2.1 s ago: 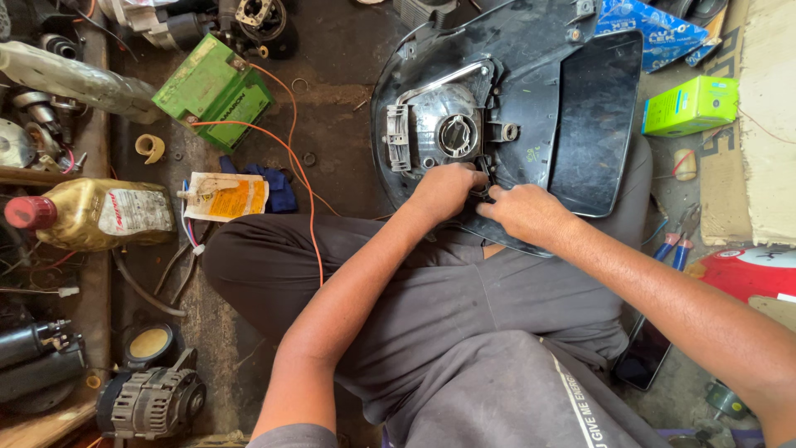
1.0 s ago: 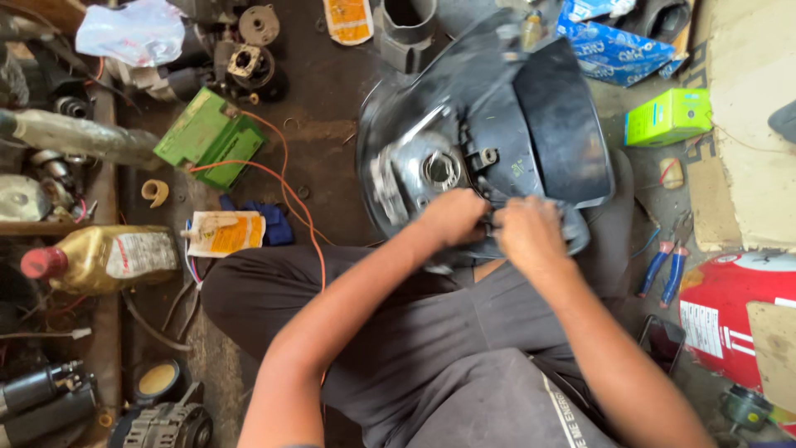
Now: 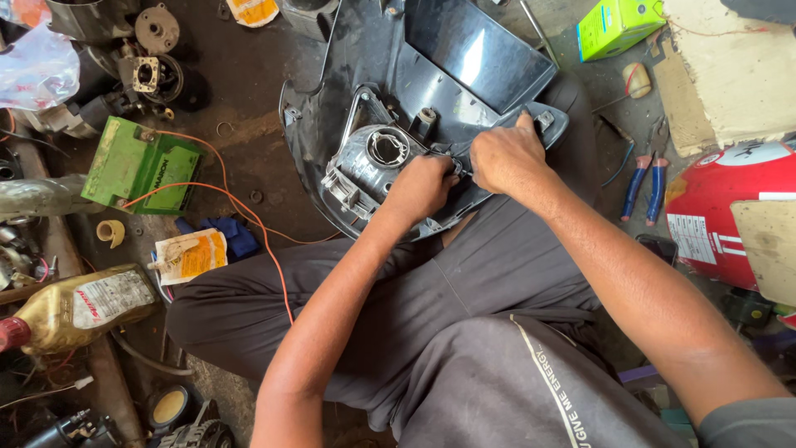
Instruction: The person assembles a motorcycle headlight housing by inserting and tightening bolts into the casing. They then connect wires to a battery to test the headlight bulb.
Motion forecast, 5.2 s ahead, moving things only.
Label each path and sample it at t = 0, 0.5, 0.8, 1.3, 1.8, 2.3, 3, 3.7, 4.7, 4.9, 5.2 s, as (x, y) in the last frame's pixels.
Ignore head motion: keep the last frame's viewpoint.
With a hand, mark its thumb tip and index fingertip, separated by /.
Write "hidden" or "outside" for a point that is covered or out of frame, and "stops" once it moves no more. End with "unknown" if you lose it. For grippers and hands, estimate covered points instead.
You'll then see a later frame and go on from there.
left hand: (458, 178)/(447, 177) (455, 183)/(448, 178) (454, 187)/(448, 180) (452, 187)/(445, 179) (452, 186)/(445, 178) (455, 194)/(442, 179) (459, 186)/(445, 176) (458, 190)/(441, 174) (445, 189)/(437, 183) stops
right hand: (486, 172)/(488, 173) (489, 177)/(489, 176) (486, 180)/(485, 178) (482, 185)/(484, 173) (483, 182)/(484, 175) (484, 180)/(483, 175) (516, 143)/(503, 122) (478, 182)/(459, 157) (470, 176)/(468, 169) (467, 179)/(465, 172) (464, 180)/(462, 174)

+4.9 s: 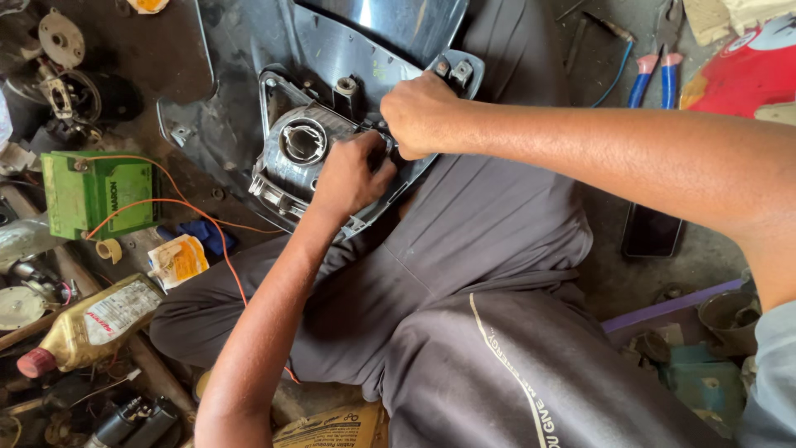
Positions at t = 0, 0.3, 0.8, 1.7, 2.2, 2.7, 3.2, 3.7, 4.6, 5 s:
left hand: (391, 160)/(379, 154) (398, 162)/(379, 154) (395, 155)/(380, 144) (400, 160)/(382, 150) (400, 159)/(386, 142) (402, 158)/(385, 142) (405, 150)/(385, 140) (397, 152)/(384, 138) (389, 141)/(383, 126) (235, 189)/(234, 166)
right hand: (421, 136)/(419, 128) (420, 137)/(417, 130) (414, 136)/(411, 133) (422, 134)/(426, 131) (424, 131)/(428, 125) (424, 131)/(423, 124) (416, 152)/(426, 130) (419, 140)/(426, 130) (403, 125)/(415, 126) (387, 127)/(418, 126)

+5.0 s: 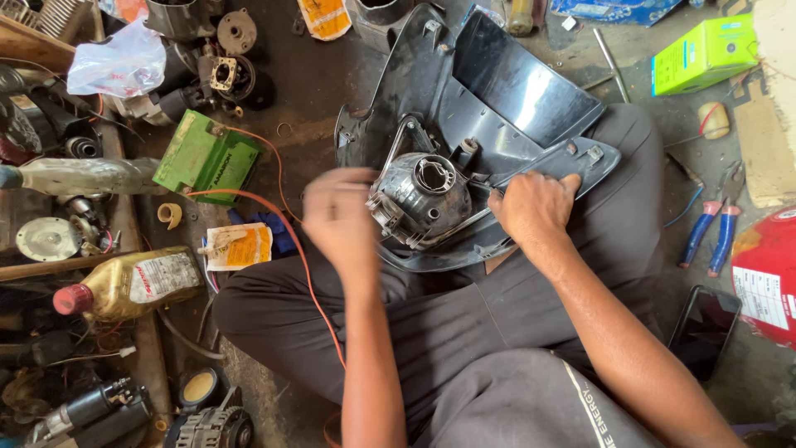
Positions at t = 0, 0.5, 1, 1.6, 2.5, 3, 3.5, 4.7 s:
black motorcycle headlight housing: (466, 147) (499, 130) (568, 191) (480, 213) (466, 245) (475, 253) (491, 269) (435, 276)
small metal bolt: hidden hidden hidden hidden (541, 175) (554, 181) (569, 195) (471, 199)
left hand: (366, 197)/(372, 178) (357, 210)/(377, 193) (439, 277)/(462, 264) (428, 185)/(467, 174) (418, 171)/(475, 160) (420, 166)/(484, 158) (426, 199)/(502, 175) (362, 194)/(386, 195)
right hand: (493, 196)/(519, 205) (536, 180)/(560, 184) (627, 197)/(646, 171) (562, 208)/(573, 182) (537, 202)/(547, 160) (570, 173)/(573, 168) (581, 183)/(590, 171) (487, 201)/(473, 188)

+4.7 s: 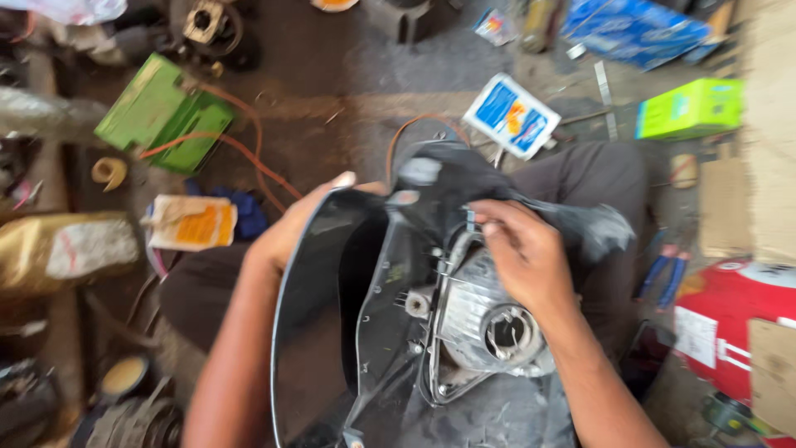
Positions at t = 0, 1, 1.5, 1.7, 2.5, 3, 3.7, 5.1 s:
black motorcycle headlight housing: (420, 302) (447, 321) (440, 316) (430, 314) (429, 318) stops
small metal bolt: (470, 220) (427, 241) (416, 241) (413, 235) (413, 238) (412, 240) (412, 242) hidden
left hand: (345, 197)/(371, 199) (436, 256)/(417, 240) (426, 255)/(403, 241) (424, 256)/(399, 235) (408, 256)/(394, 231) (408, 247)/(401, 233) (406, 245)/(405, 241) (408, 250)/(408, 243)
right hand: (488, 226)/(475, 209) (450, 234)/(419, 223) (432, 238)/(405, 227) (433, 237)/(406, 228) (435, 248)/(413, 225) (428, 250)/(418, 227) (425, 251)/(419, 237) (427, 251)/(422, 236)

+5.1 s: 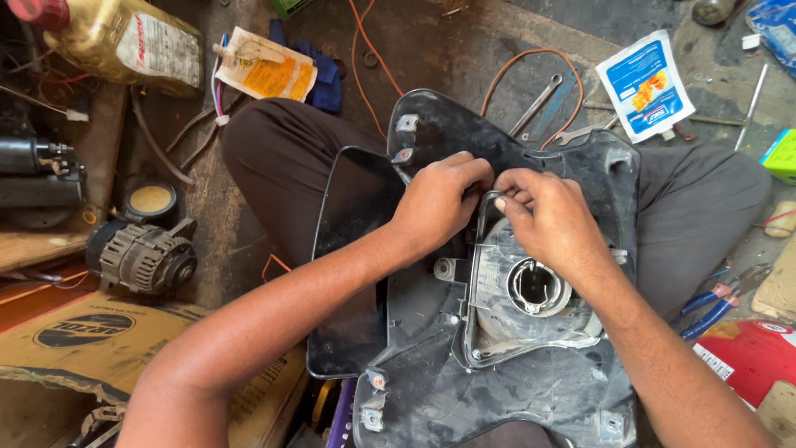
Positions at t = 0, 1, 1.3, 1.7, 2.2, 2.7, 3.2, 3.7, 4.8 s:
left hand: (479, 189)/(483, 181) (480, 188)/(486, 180) (479, 188)/(488, 180) (481, 196)/(490, 187) (485, 209)/(491, 179) (482, 196)/(497, 177) (492, 191)/(504, 181) (492, 193)/(503, 182) (489, 202)/(495, 192)
right hand: (498, 199)/(500, 181) (498, 205)/(497, 189) (497, 202)/(501, 190) (496, 206)/(499, 194) (502, 205)/(504, 193) (501, 206)/(503, 194) (502, 205)/(504, 196) (503, 205)/(502, 195) (505, 211)/(502, 203)

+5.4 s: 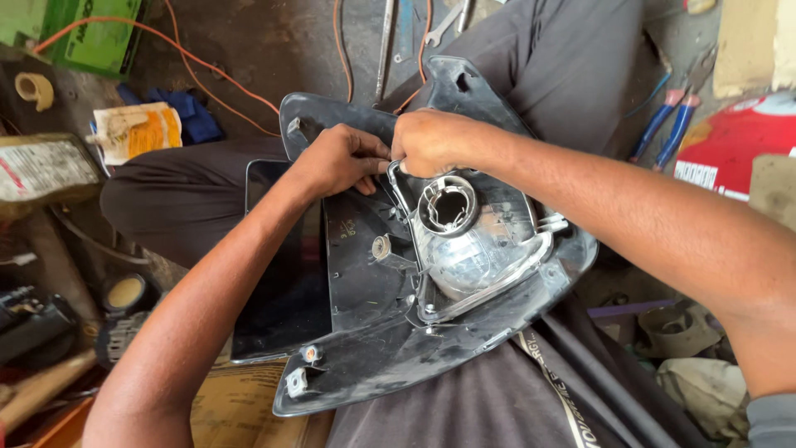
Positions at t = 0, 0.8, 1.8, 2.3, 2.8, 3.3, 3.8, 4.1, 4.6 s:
black motorcycle headlight housing: (398, 249) (403, 249) (365, 242) (380, 241) stops
pliers with blue and pink handles: (674, 115) (674, 115) (674, 115) (674, 115) (706, 103) (716, 102) (723, 101) outside outside
short blue wire with probe: (664, 67) (664, 67) (664, 67) (664, 67) (664, 67) (697, 80) (703, 85) outside outside
left hand: (388, 166)/(392, 164) (377, 167)/(395, 154) (251, 73)/(247, 64) (175, 111)/(187, 105) (242, 87)/(232, 75) (235, 75)/(225, 68) (224, 59)/(198, 40) outside outside
right hand: (407, 167)/(403, 167) (411, 168)/(412, 156) (393, 160)/(389, 148) (546, 77)/(544, 69) (660, 143)/(682, 146) (702, 163)/(734, 143) (734, 126)/(753, 113) (784, 148)/(769, 101) (460, 49)/(391, 4)

